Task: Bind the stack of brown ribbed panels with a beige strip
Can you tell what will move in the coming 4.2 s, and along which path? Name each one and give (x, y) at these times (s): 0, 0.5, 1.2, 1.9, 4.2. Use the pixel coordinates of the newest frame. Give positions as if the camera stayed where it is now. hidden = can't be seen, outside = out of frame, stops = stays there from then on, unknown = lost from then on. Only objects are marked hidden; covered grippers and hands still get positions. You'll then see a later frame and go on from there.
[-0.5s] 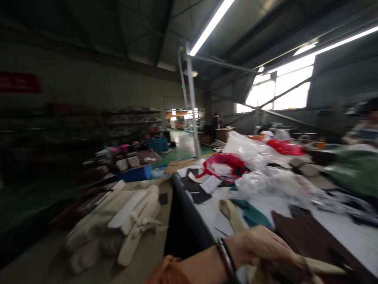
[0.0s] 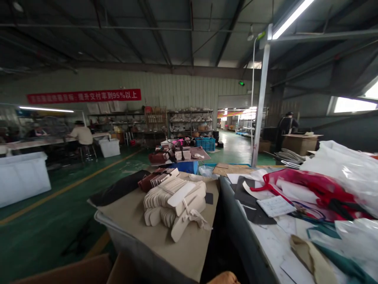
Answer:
beige fabric strip: hidden outside outside outside (323, 244)

